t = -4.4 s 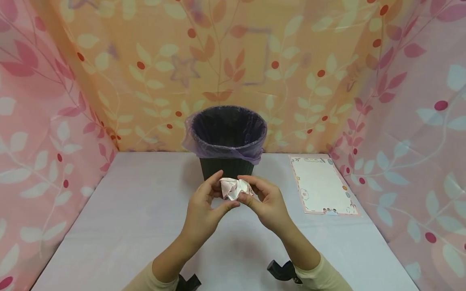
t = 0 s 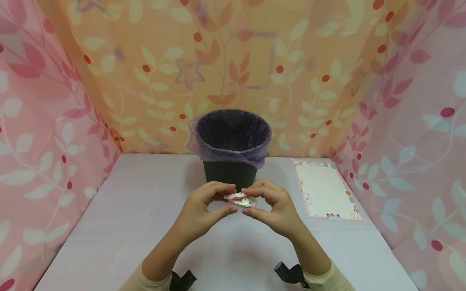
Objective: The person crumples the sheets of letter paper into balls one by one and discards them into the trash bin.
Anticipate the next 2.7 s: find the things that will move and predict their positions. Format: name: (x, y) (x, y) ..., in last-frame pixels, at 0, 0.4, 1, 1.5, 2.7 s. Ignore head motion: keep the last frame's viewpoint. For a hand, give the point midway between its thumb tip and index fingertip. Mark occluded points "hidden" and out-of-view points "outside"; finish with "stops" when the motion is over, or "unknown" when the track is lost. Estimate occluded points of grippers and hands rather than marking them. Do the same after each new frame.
crumpled letter paper ball: (241, 200) (245, 194) (248, 189) (252, 181) (262, 122)
left hand: (234, 201) (219, 175) (203, 141) (201, 129) unknown
right hand: (243, 205) (247, 199) (250, 193) (255, 185) (264, 123)

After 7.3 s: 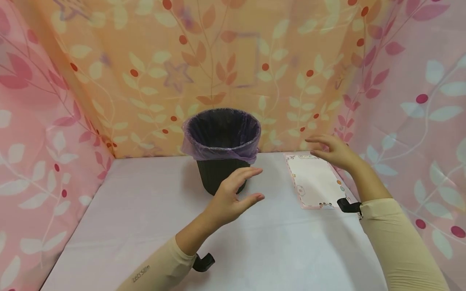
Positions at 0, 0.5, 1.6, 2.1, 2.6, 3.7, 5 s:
letter paper with pink cartoon border: (317, 180) (317, 180) (317, 180) (315, 180) (304, 184) (289, 192) (283, 201)
left hand: (262, 186) (283, 196) (286, 200) (284, 204) (279, 203) (268, 211) (260, 218)
right hand: (309, 147) (318, 159) (314, 192) (309, 199) (295, 203) (291, 190) (294, 176)

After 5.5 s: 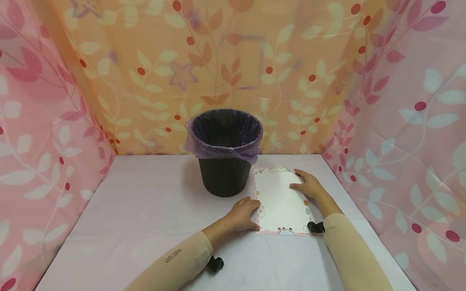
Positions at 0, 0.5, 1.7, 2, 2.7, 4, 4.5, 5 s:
letter paper with pink cartoon border: (282, 200) (282, 199) (294, 195) (294, 193) (271, 183) (239, 173) (233, 198) (230, 198)
left hand: (259, 218) (260, 218) (265, 192) (266, 192) (238, 191) (209, 189) (213, 192) (214, 185)
right hand: (293, 177) (302, 178) (320, 180) (322, 177) (305, 168) (259, 175) (239, 194) (237, 195)

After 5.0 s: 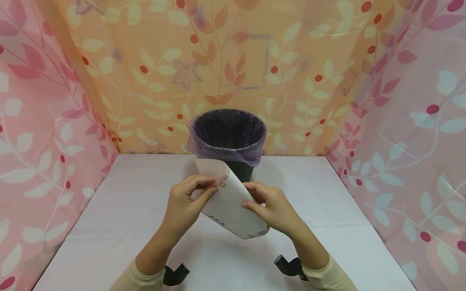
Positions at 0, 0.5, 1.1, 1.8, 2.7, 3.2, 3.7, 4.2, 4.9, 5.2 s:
letter paper with pink cartoon border: (231, 202) (240, 193) (238, 183) (235, 184) (234, 203) (234, 212) (228, 207) (234, 210) (223, 208) (230, 217)
left hand: (215, 188) (216, 186) (228, 193) (230, 203) (228, 201) (230, 200) (222, 202) (231, 200) (222, 202) (228, 205)
right hand: (239, 198) (259, 178) (253, 184) (244, 188) (248, 199) (244, 205) (232, 207) (240, 205) (234, 200) (233, 206)

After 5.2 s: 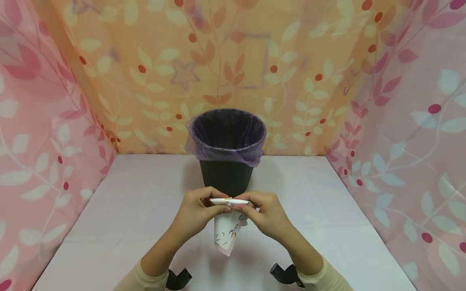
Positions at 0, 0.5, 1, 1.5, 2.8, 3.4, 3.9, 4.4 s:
letter paper with pink cartoon border: (229, 218) (231, 212) (233, 194) (226, 195) (232, 200) (237, 205) (230, 199) (238, 199)
left hand: (228, 207) (220, 195) (232, 197) (222, 199) (223, 198) (234, 213) (228, 199) (233, 203)
right hand: (233, 207) (237, 210) (235, 202) (236, 196) (240, 206) (243, 195) (229, 207) (239, 207)

